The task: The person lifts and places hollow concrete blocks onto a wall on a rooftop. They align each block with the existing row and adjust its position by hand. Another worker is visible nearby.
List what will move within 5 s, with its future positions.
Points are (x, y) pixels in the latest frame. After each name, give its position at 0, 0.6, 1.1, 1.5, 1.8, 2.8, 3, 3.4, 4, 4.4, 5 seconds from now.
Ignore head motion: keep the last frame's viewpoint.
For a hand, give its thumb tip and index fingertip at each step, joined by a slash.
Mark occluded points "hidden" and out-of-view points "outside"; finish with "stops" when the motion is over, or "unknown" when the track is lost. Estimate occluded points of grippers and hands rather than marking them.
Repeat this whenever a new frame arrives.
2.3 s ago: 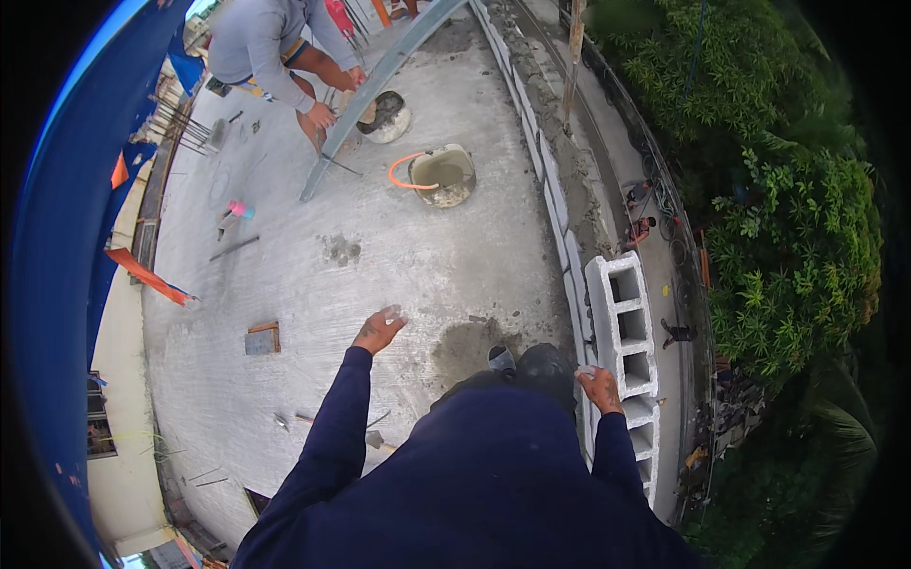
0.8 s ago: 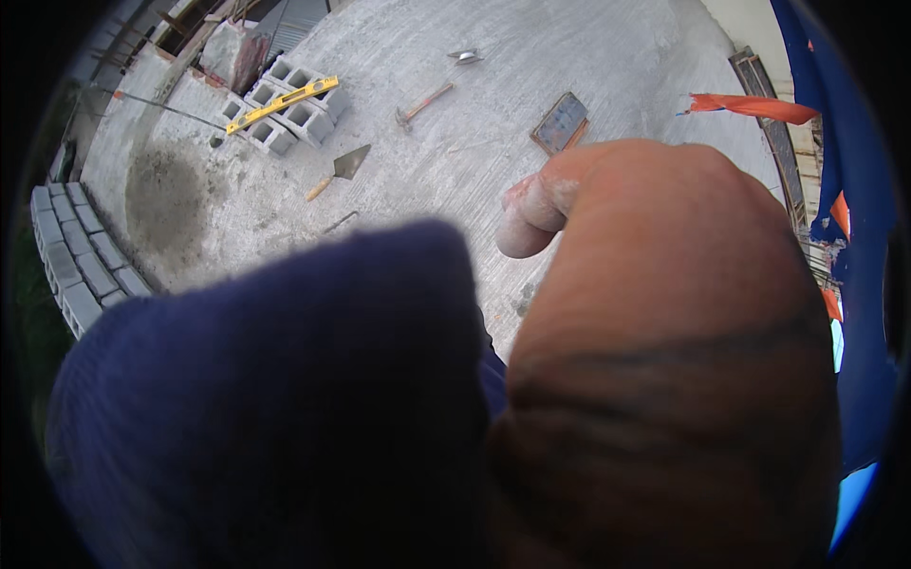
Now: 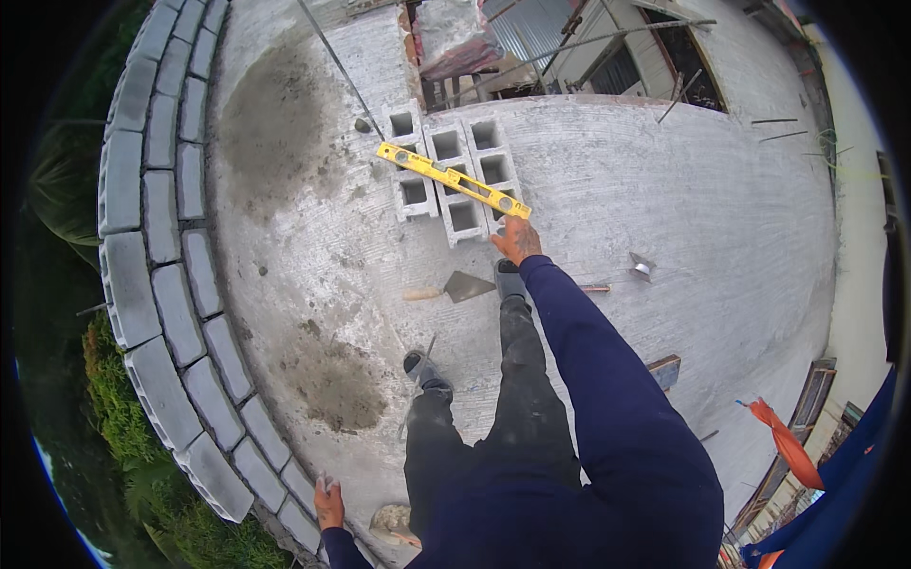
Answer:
yellow spirit level: (453, 179) (472, 189) (651, 447) (662, 449) (661, 389) (617, 370) (617, 370) (617, 370) (617, 370) hidden hidden
gray hollow concrete block: (494, 168) (494, 168) (494, 168) (494, 168) (494, 168) (494, 168) (493, 168) (511, 176) (531, 187) (576, 230) (511, 429)
left hand: (339, 490)/(327, 478) (371, 494)/(365, 492) (400, 426)/(391, 414) (508, 440)/(497, 429) (540, 482)/(526, 475) (432, 511)/(430, 508) (487, 532)/(486, 531) (492, 512)/(491, 511) (495, 499)/(493, 497) (502, 513)/(502, 511) (449, 500)/(440, 483)
right hand: (493, 240)/(506, 227) (504, 237)/(517, 225) (600, 468)/(610, 477) (616, 459)/(620, 469) (618, 399)/(621, 406) (513, 232)/(510, 226) (503, 224)/(502, 224) (537, 228)/(537, 227) (561, 232)/(568, 221) (596, 228)/(598, 207) (568, 507)/(547, 492)

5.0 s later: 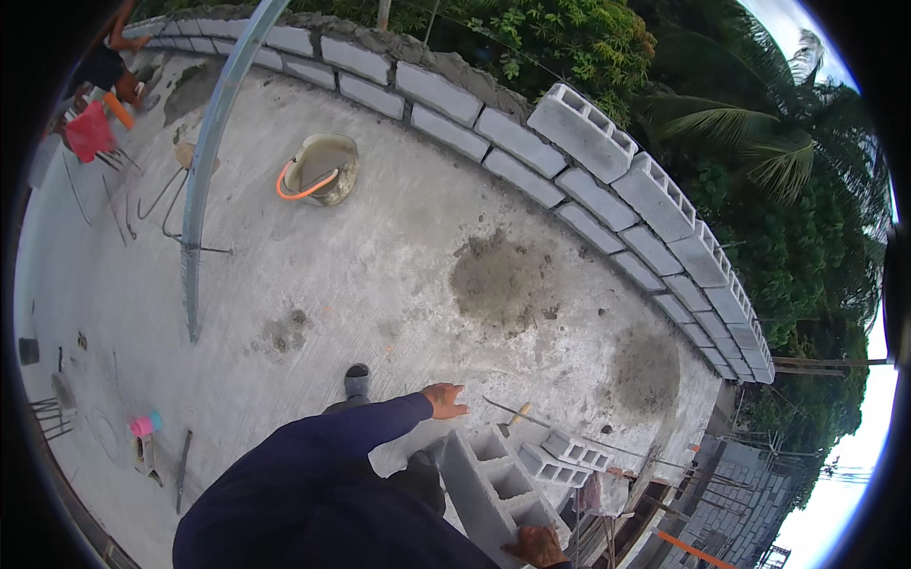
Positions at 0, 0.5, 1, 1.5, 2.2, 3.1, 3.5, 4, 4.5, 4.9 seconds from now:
gray hollow concrete block: (498, 491) (481, 221) (470, 93) (488, 71) (489, 82) (487, 79) (488, 79) (484, 86) stops
left hand: (463, 411)/(454, 388) (400, 208)/(394, 207) (410, 80)/(403, 81) (442, 45)/(436, 46) (450, 50)/(442, 50) (448, 52)/(440, 51) (449, 51)/(442, 51) (444, 60)/(433, 59) stops
right hand: (500, 549)/(523, 539) (531, 224)/(537, 217) (530, 107)/(532, 107) (537, 94)/(534, 91) (534, 104)/(532, 101) (499, 80)/(511, 91) (503, 81)/(514, 90) (501, 85)/(512, 94) (502, 75)/(516, 90) (501, 85)/(514, 93)

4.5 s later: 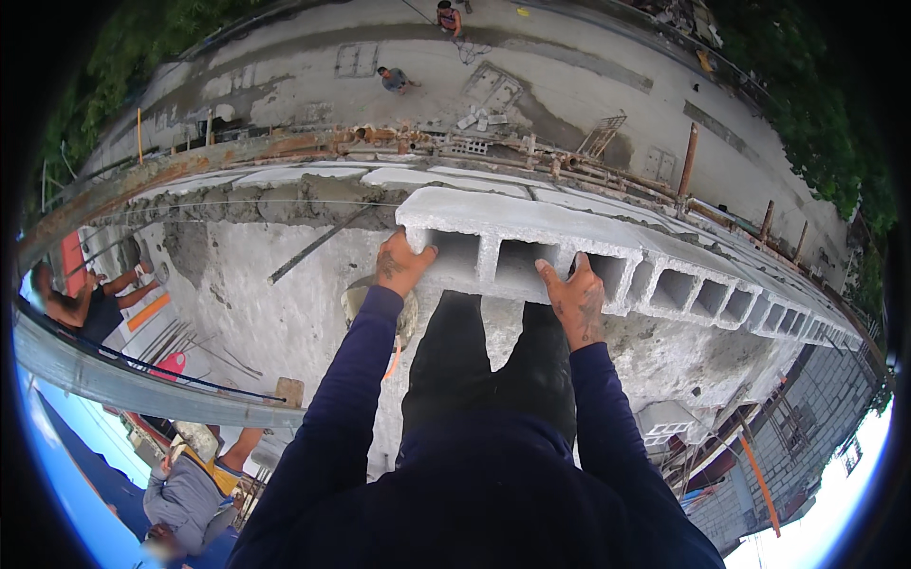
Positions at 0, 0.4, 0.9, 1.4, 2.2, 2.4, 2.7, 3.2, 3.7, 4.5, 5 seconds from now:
gray hollow concrete block: (520, 250) (519, 253) (512, 253) (508, 253) (515, 246) (508, 248) (508, 249) (514, 247) (521, 241) (492, 237) (495, 240)
left hand: (432, 249)/(411, 231) (426, 251)/(409, 236) (421, 248)/(406, 234) (420, 246)/(401, 233) (424, 242)/(401, 234) (421, 241)/(405, 229) (419, 244)/(401, 232) (423, 244)/(404, 236) (432, 240)/(411, 238) (415, 238)/(396, 226) (409, 239)/(398, 223)
right hand: (538, 266)/(573, 266) (544, 265)/(570, 263) (540, 264)/(564, 263) (538, 261)/(563, 259) (538, 256)/(567, 250) (539, 257)/(563, 255) (537, 259)/(560, 257) (539, 258)/(566, 253) (544, 255)/(577, 247) (661, 312)/(646, 323) (630, 281)/(622, 301)

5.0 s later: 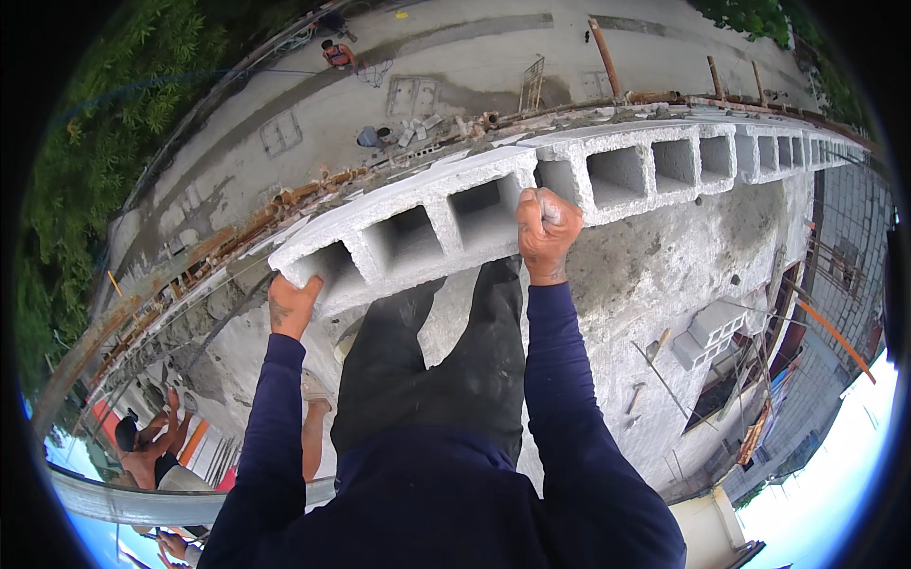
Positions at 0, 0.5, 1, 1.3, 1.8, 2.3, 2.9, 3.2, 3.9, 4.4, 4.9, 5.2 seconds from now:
gray hollow concrete block: (404, 235) (412, 232) (414, 231) (417, 228) (419, 230) (419, 229) (407, 234) (432, 222) (407, 207) stops
left hand: (317, 278)/(305, 268) (339, 269)/(311, 262) (330, 271)/(310, 262) (331, 272)/(310, 261) (331, 274)/(312, 259) (332, 273)/(313, 259) (334, 274)/(319, 259) (330, 306)/(318, 292) (344, 319)/(335, 308) (421, 416)/(420, 412) (613, 369)/(621, 365) (635, 369)/(642, 354)
right hand: (542, 195)/(548, 224) (543, 179)/(562, 185) (529, 195)/(560, 176) (532, 195)/(563, 182) (530, 201)/(561, 191) (531, 199)/(563, 187) (551, 189)/(582, 170) (558, 189)/(585, 173) (603, 185)/(612, 179) (572, 249)/(590, 236) (471, 207)/(466, 183) (419, 357)/(408, 336)

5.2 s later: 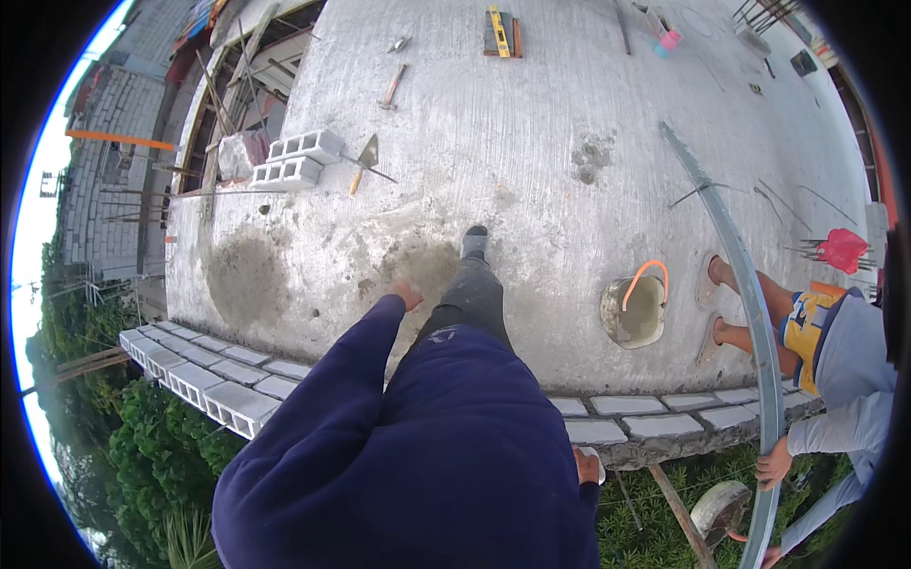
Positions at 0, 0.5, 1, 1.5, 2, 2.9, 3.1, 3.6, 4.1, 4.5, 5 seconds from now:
gray hollow concrete block: (305, 147) (305, 147) (305, 147) (293, 148) (303, 145) hidden hidden (419, 216) (500, 407) (594, 468) (672, 551)
left hand: (426, 304)/(413, 296) (369, 191)/(359, 194) (362, 171)/(358, 181) (364, 159)/(357, 161) (363, 159)/(359, 178) (569, 85)/(575, 84) (580, 121)/(587, 121) (613, 267)/(620, 273) (542, 410)/(556, 413) (616, 418)/(609, 415) (728, 514)/(732, 512)
right hand: (574, 448)/(573, 454) (592, 256)/(594, 265) (422, 82)/(427, 81) (325, 156)/(323, 148) (331, 144)/(330, 136) (383, 78)/(374, 94) (385, 108)/(373, 124) (408, 167)/(395, 179) (457, 373)/(449, 395) (577, 501)/(579, 503) (599, 539)/(602, 543)

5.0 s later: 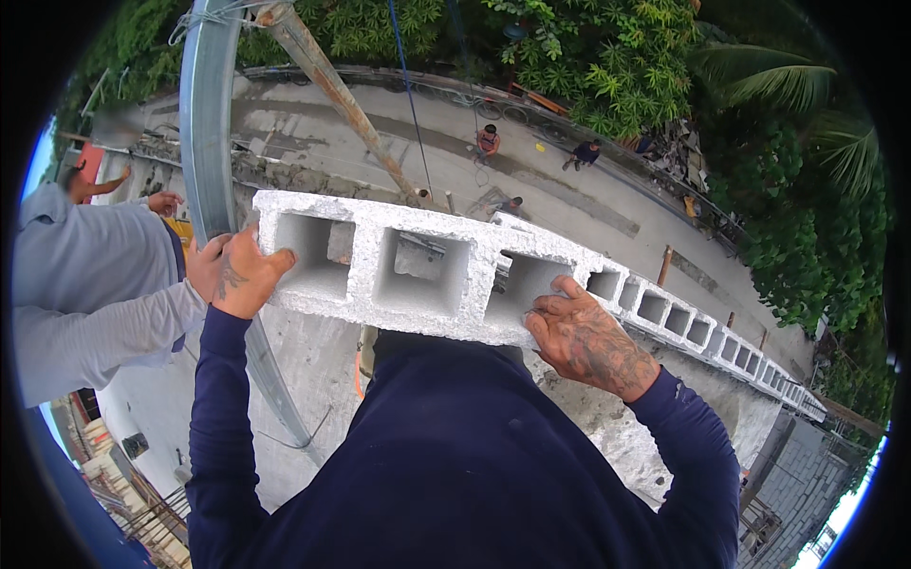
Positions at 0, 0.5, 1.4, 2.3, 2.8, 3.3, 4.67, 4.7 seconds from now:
gray hollow concrete block: (420, 270) (418, 116) (396, 172) (407, 181) (407, 183) (408, 164) (398, 181) (398, 181)
left hand: (288, 254)/(276, 233) (272, 163)/(266, 150) (324, 206)/(323, 198) (343, 208)/(340, 200) stops
right hand: (551, 333)/(549, 333) (510, 248)/(508, 246) (457, 260)/(457, 258) (459, 259)/(460, 257) (458, 269)/(458, 265) (478, 230)/(493, 229) (464, 238)/(479, 247) (463, 237)/(479, 248)

